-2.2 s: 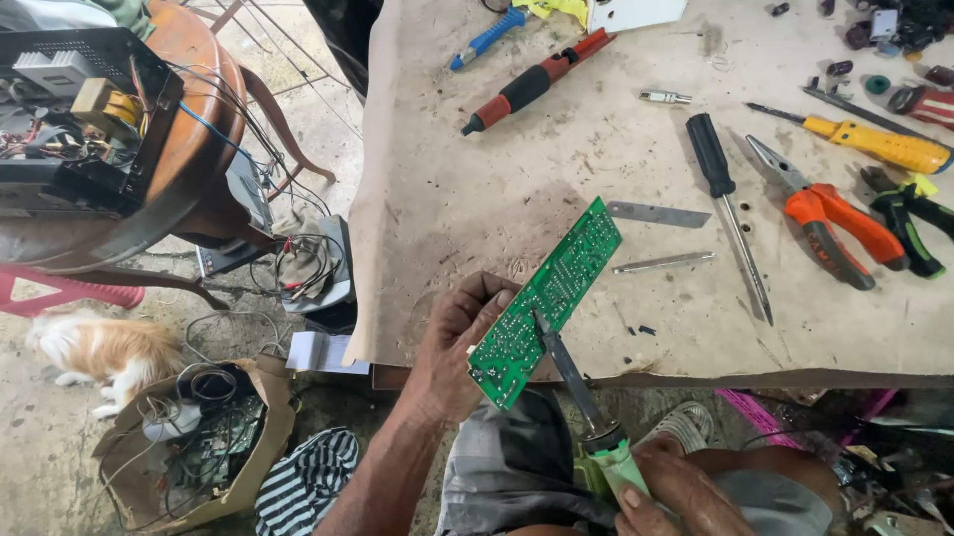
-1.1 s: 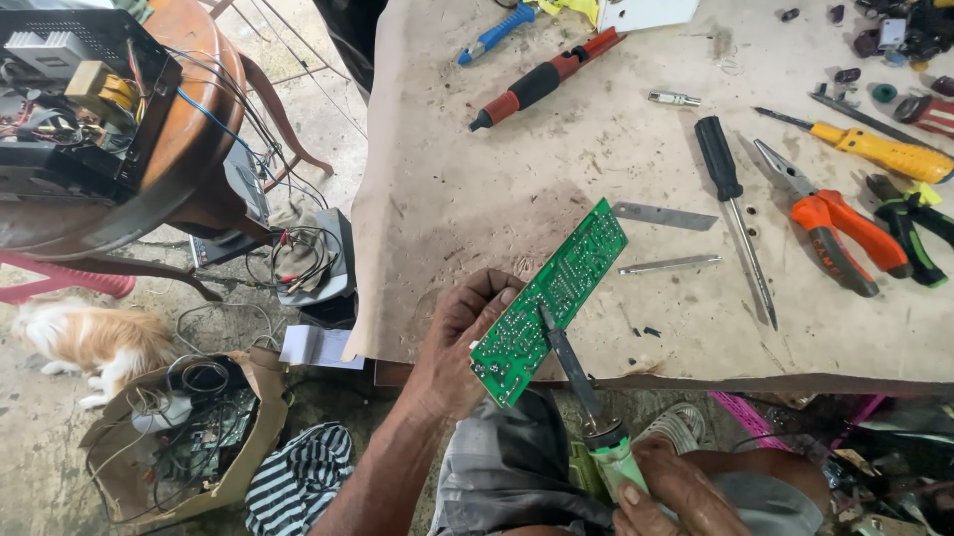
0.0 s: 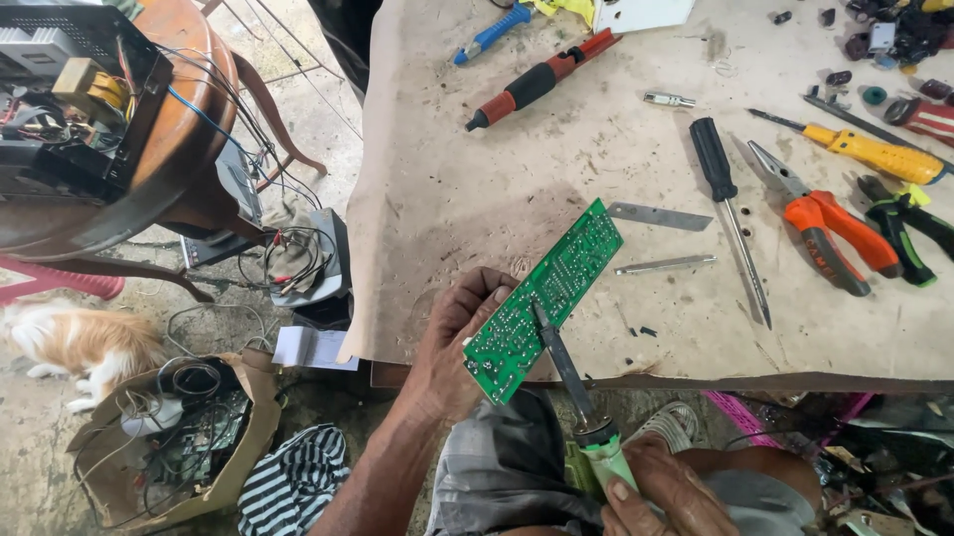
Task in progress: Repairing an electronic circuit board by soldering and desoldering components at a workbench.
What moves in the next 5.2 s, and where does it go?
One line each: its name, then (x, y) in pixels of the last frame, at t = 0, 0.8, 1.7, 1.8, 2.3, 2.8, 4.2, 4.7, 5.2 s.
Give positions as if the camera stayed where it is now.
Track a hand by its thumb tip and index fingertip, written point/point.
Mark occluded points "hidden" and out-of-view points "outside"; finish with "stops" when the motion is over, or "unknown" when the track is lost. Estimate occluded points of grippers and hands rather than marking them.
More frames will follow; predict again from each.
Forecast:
green and tan circuit board: (543, 301) (540, 308) (540, 318) (538, 317) (536, 318) (533, 320) (618, 315) (600, 296) (596, 296)
green-handled soldering iron: (598, 433) (622, 424) (629, 419) (628, 418) (623, 417) (628, 424) (748, 352) (727, 359) (723, 348)
thin metal tweezers: (663, 264) (663, 264) (663, 264) (663, 264) (656, 266) (660, 270) (638, 245) stops
left hand: (503, 290)/(521, 296) (499, 290)/(515, 295) (508, 319)/(513, 297) (507, 318)/(512, 299) (509, 318)/(505, 296) (500, 316)/(506, 296) (607, 345)/(604, 336) (604, 359)/(606, 348) (613, 360)/(611, 351)
right hand: (620, 496)/(619, 447) (650, 506)/(648, 453) (674, 517)/(662, 441) (658, 478)/(654, 447) (655, 516)/(655, 443) outside/(660, 460) (667, 445)/(740, 426) (679, 441)/(727, 428) (687, 434)/(733, 412)

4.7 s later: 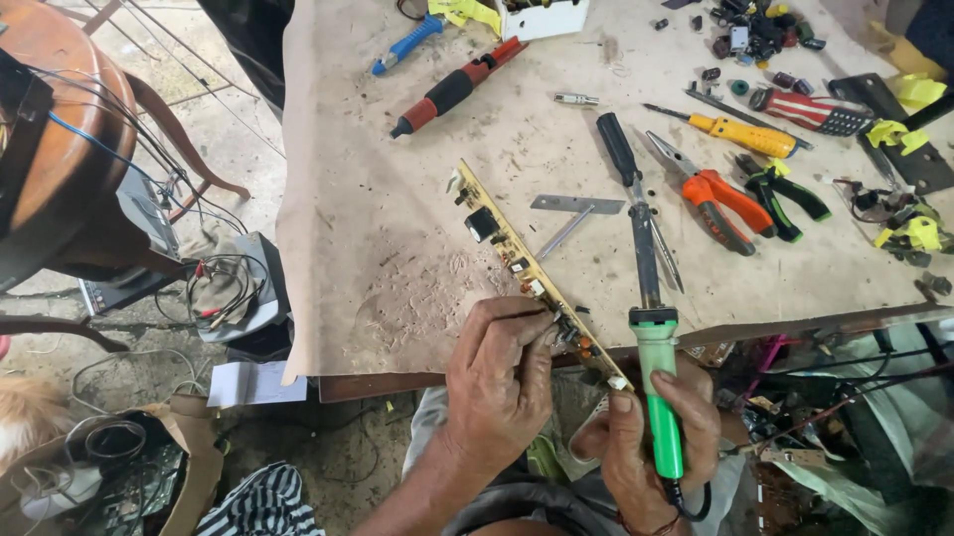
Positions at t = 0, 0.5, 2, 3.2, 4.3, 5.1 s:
green and tan circuit board: (537, 277) (534, 277) (539, 262) (528, 256) (536, 264) (552, 287)
green-handled soldering iron: (653, 320) (649, 312) hidden (609, 462) (597, 451) (637, 447)
left hand: (546, 331)/(547, 321) (554, 331)/(551, 322) (532, 312)/(534, 312) (517, 309)/(517, 312) (515, 315)/(521, 318) (516, 326)/(513, 330)

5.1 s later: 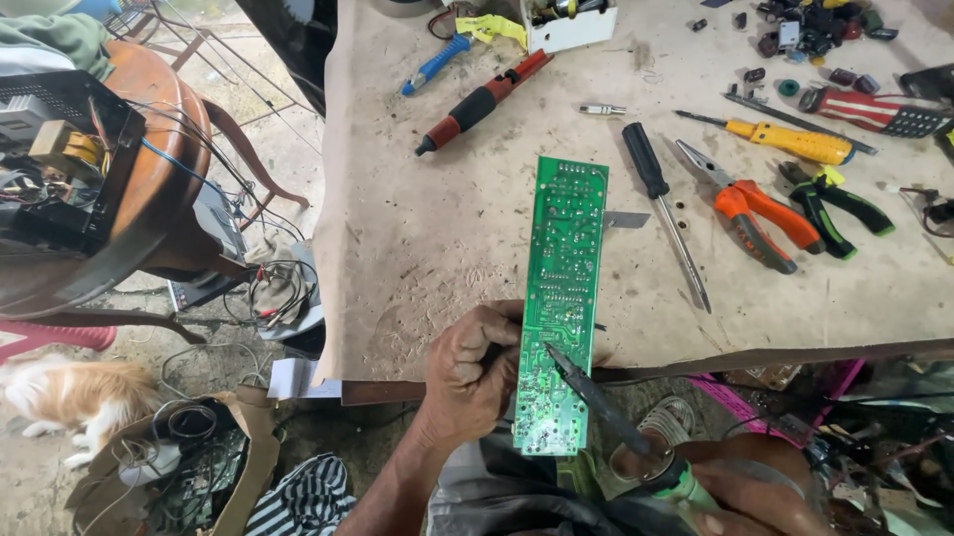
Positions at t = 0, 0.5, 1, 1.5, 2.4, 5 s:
green and tan circuit board: (562, 304) (566, 308) (568, 313) (573, 316) (568, 293) (626, 294)
green-handled soldering iron: (665, 471) (684, 467) (697, 460) (710, 458) (682, 324) hidden
left hand: (524, 342)/(522, 345) (523, 344)/(525, 349) (526, 354)/(523, 353) (529, 356)/(528, 354) (535, 327)/(524, 325) (603, 290)/(640, 215)
right hand: (719, 531)/(698, 471) (753, 507)/(689, 451) outside/(735, 475) (788, 531)/(747, 459) (677, 394)/(680, 360) unknown

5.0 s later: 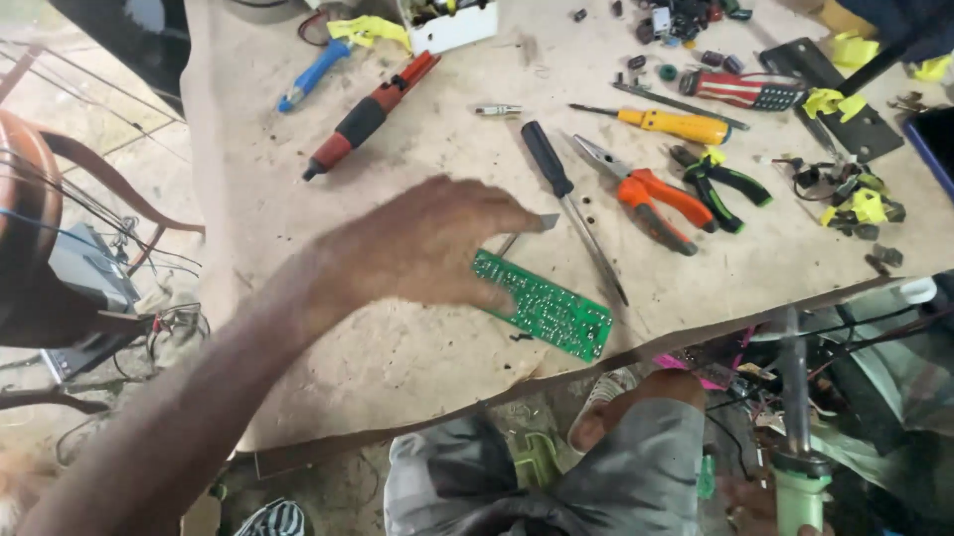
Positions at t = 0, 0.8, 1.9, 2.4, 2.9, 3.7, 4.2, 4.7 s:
green and tan circuit board: (540, 305) (530, 274) (500, 288) (487, 218) (477, 231) (482, 229) (488, 228) (402, 195)
green-handled soldering iron: hidden (641, 235) (621, 235) (656, 217) (668, 224) (709, 248) (695, 220) (692, 207)
left hand: (515, 306)/(542, 221) (465, 274)/(455, 283) (460, 323)/(437, 272) (446, 260)/(416, 228) (465, 259)/(424, 225) (485, 253)/(445, 230) (466, 259)/(436, 238) (355, 247)/(343, 252)

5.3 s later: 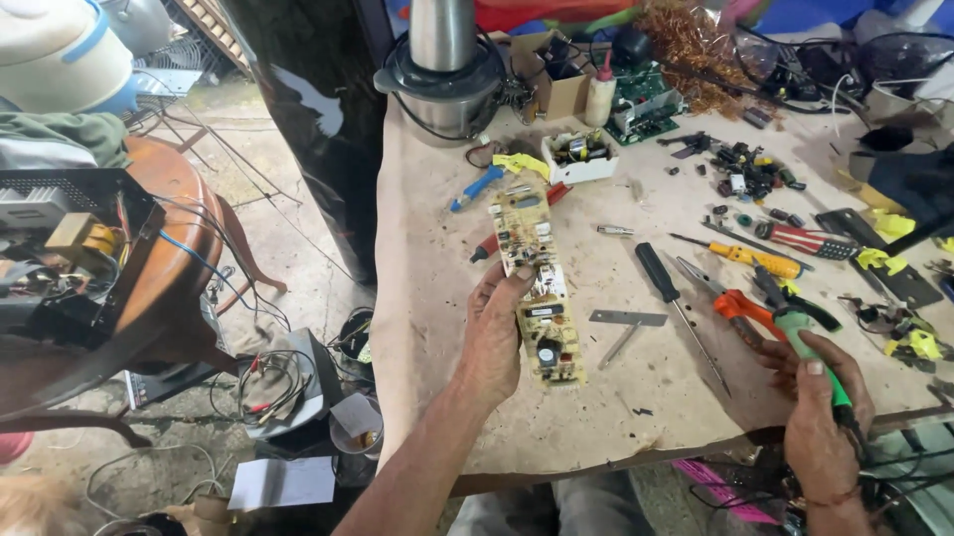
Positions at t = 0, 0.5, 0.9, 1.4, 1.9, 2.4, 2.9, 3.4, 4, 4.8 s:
green and tan circuit board: (537, 280) (546, 292) (567, 284) (605, 290) (573, 289) (568, 289) (578, 286) (598, 283) (579, 291) (574, 314)
left hand: (532, 275)/(540, 259) (540, 281)/(549, 263) (562, 276)/(574, 248) (597, 267)/(608, 252) (569, 271)/(571, 261) (566, 275)/(571, 265) (586, 288)/(583, 283) (607, 301)/(591, 303) (589, 286)/(586, 268) (560, 276)/(586, 280)

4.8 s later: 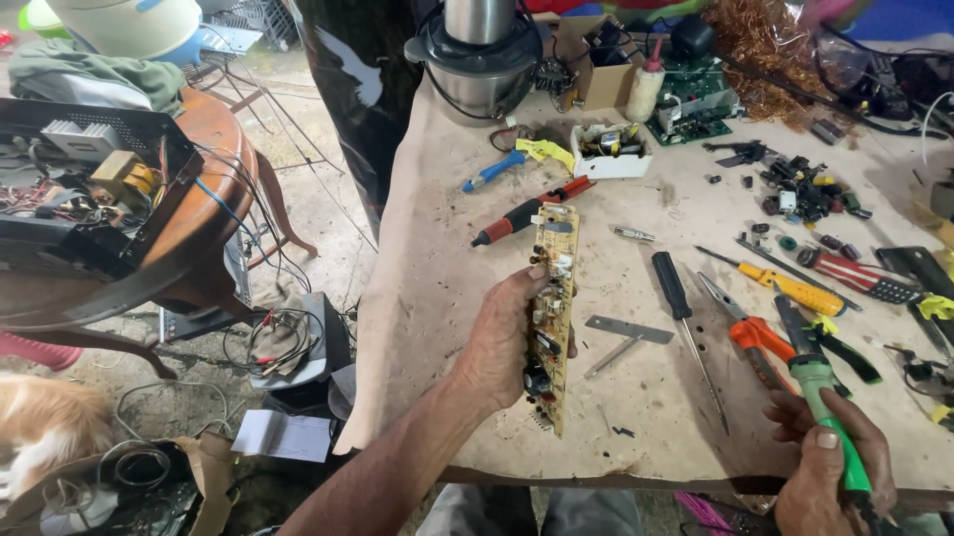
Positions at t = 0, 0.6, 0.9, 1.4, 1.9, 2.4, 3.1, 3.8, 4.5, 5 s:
green and tan circuit board: (552, 316) (546, 321) (540, 323) (544, 327) (572, 325) (594, 328) (623, 338) (624, 346) (637, 367) (635, 359)
green-handled soldering iron: (809, 366) (808, 366) (811, 366) (832, 435) (681, 357) (702, 384) (687, 411) (686, 390) (694, 464) (689, 455)
left hand: (541, 272)/(571, 282) (533, 273)/(579, 303) (523, 272)/(572, 296) (522, 276)/(548, 295) (558, 302)/(545, 283) (576, 304)/(550, 293) (598, 321)/(605, 313) (602, 341)/(598, 336) (595, 350)/(605, 340) (595, 344)/(591, 337)
right hand: (821, 419)/(833, 386) (818, 425)/(840, 384) (816, 419)/(837, 386) (795, 473)/(748, 454) (619, 413)/(637, 386) (622, 425)/(661, 412) (666, 457)/(659, 415) (630, 449)/(673, 426) (693, 508)/(665, 472) outside/(684, 497)

